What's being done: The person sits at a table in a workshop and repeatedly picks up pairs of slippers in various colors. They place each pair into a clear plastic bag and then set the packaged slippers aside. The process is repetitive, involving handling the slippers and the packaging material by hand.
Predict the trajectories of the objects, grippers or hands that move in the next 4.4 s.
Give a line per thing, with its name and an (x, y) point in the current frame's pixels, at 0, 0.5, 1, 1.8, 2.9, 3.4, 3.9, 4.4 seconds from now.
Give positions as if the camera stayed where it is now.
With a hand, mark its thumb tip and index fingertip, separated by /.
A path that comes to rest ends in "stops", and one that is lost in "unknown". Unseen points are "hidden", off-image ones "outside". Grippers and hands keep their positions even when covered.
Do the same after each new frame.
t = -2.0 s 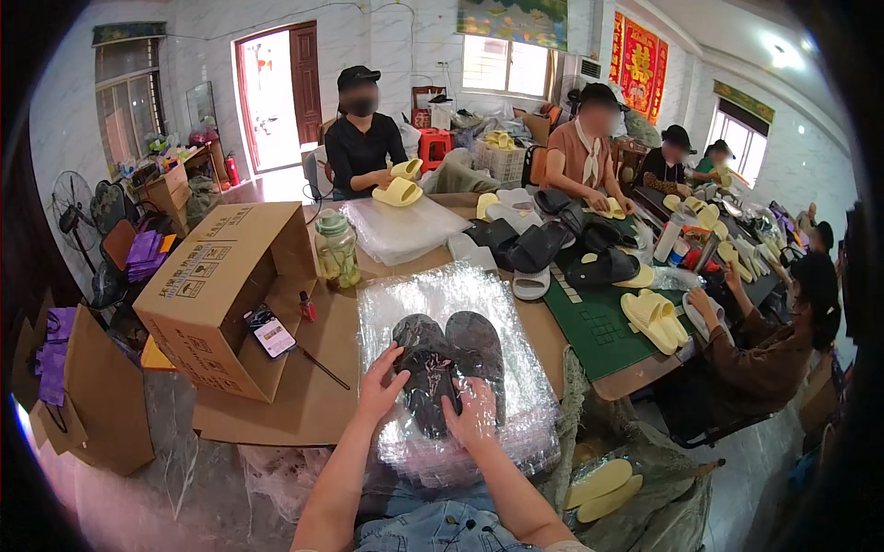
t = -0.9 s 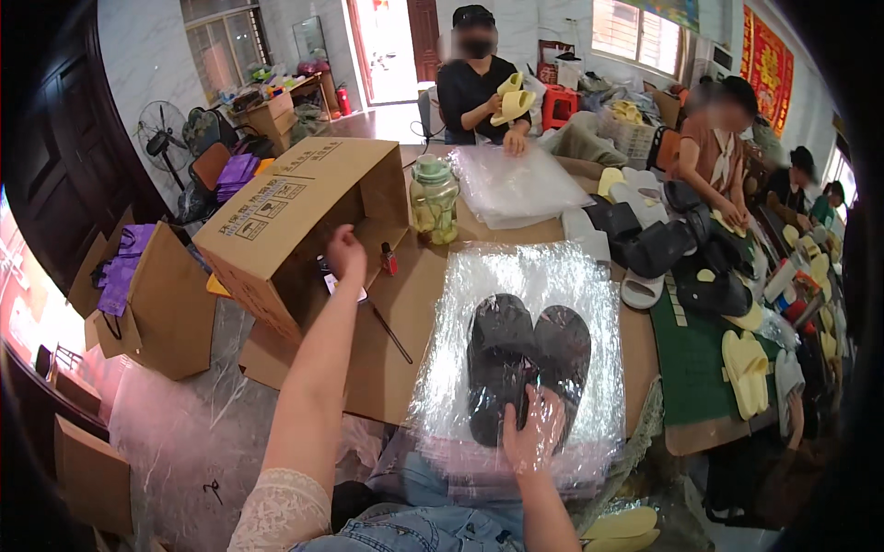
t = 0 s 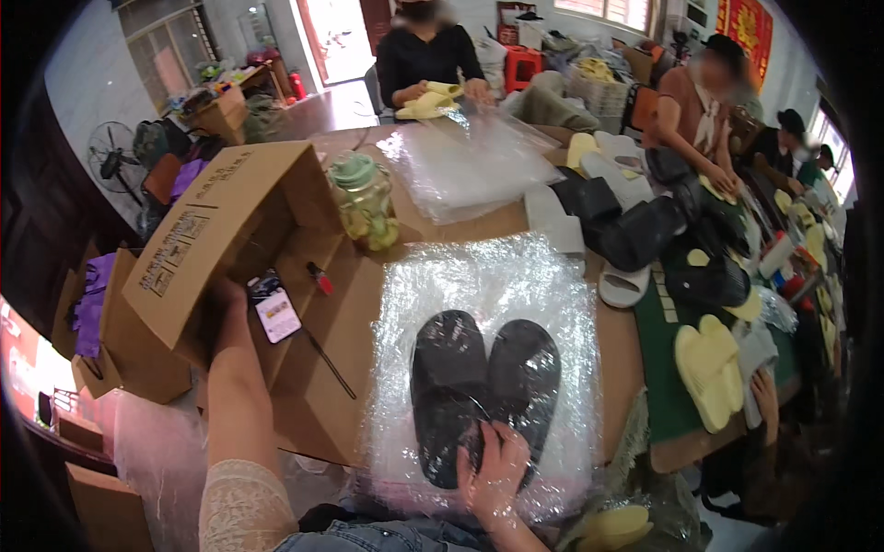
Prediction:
pair of black slippers: (483, 395) (486, 404) (475, 407) (477, 416) (485, 428) (620, 546) (610, 546) (610, 546)
pair of yellow slippers: (709, 370) (709, 370) (709, 370) (709, 370) (709, 370) (709, 370) (709, 370) (648, 373)
clear plastic bag: (483, 373) (483, 373) (483, 373) (490, 379) (487, 411) (619, 533) (610, 547) (610, 547)
left hand: (221, 282)/(218, 285) (291, 268)/(297, 267) unknown
right hand: (462, 453)/(485, 426) (466, 436)/(492, 418) (465, 432)/(488, 411) (462, 466)/(474, 441) (494, 410)/(511, 418) (626, 526)/(640, 528) (677, 448)/(686, 441) (653, 370)/(662, 373)

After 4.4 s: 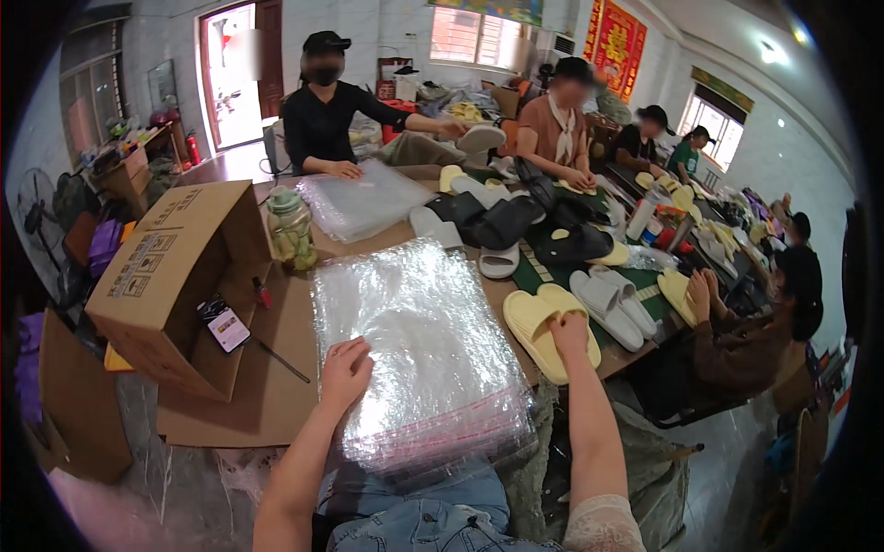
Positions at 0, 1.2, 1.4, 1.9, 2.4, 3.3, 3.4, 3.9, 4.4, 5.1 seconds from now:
pair of yellow slippers: (550, 328) (469, 440) (440, 414) (414, 360) stops
left hand: (368, 363)/(367, 347) (408, 389)/(416, 368) (429, 410)/(437, 384) (409, 422)/(422, 394) (351, 350)/(348, 332) (338, 344)/(342, 338) stops
right hand: (552, 324)/(562, 326) (476, 436)/(485, 429) (447, 410)/(457, 408) (407, 359)/(414, 351) (409, 358)/(422, 353) (399, 353)/(416, 358) stops

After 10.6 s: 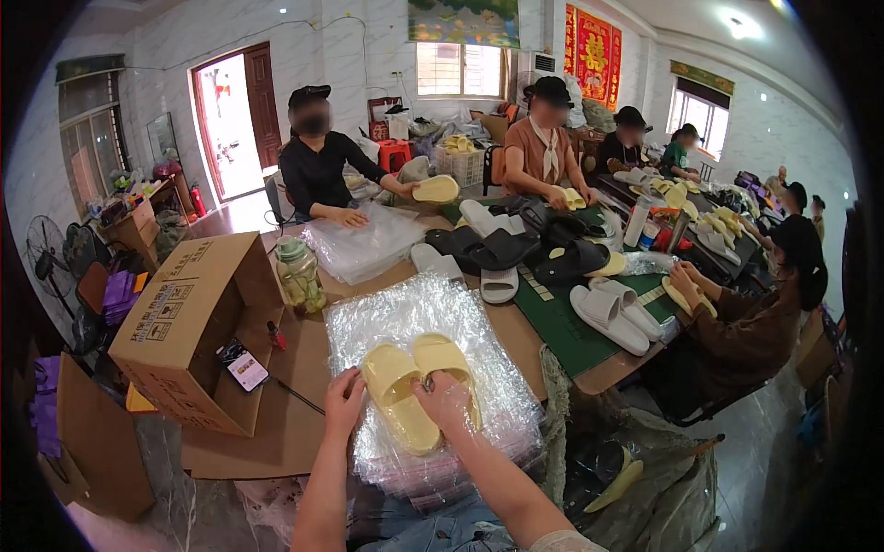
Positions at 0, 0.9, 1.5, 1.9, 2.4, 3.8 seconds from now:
left hand: (359, 383)/(356, 371) (475, 525)/outside (288, 498)/(309, 513) (250, 491)/(251, 478) outside/(433, 540) (286, 502)/(285, 500)

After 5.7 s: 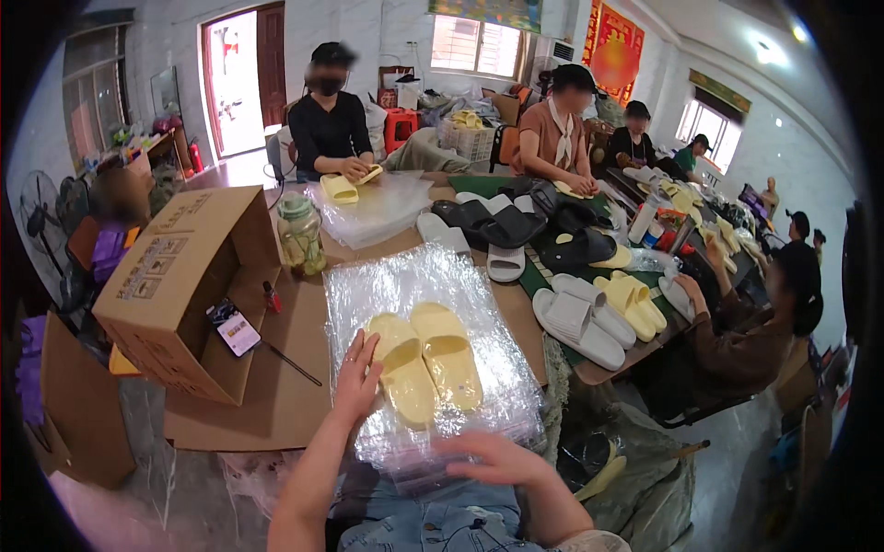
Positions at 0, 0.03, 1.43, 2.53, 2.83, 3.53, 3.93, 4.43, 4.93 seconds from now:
pair of yellow slippers: (424, 362) (424, 362) (622, 461) (572, 437) stops
pair of light grey slippers: (583, 319) (583, 319) (583, 319) (568, 334) (575, 368) (498, 447) (454, 405) (434, 366) (435, 365)
clear plastic bag: (428, 356) (431, 357) (618, 458) (578, 445) stops
right hand: (448, 457)/(439, 434) (458, 461)/(449, 444) (628, 451)/(637, 449) (567, 330)/(578, 330) (581, 359)/(590, 364) (512, 447)/(513, 436) (462, 401)/(474, 397) (423, 365)/(441, 356) (430, 367)/(443, 360)

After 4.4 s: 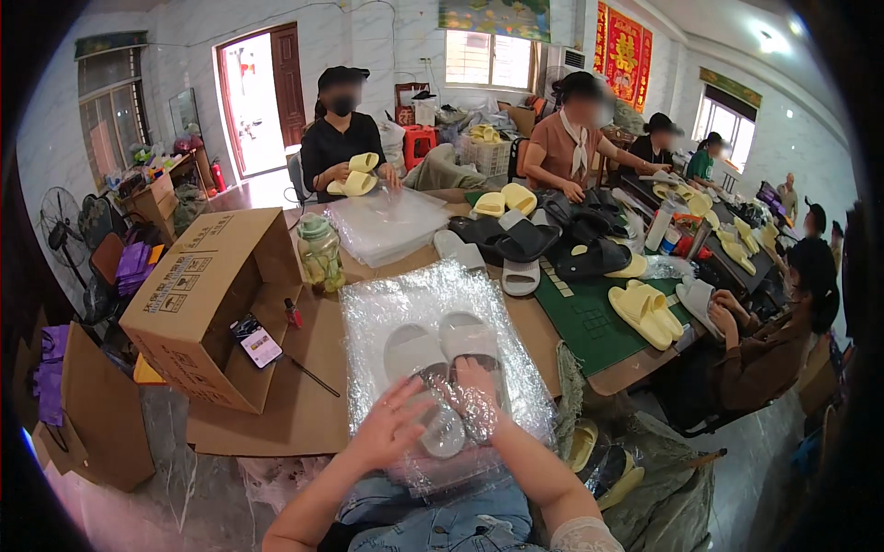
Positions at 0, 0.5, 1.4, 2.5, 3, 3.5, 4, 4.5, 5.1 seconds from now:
left hand: (420, 424)/(428, 399) (389, 369)/(384, 350) stops

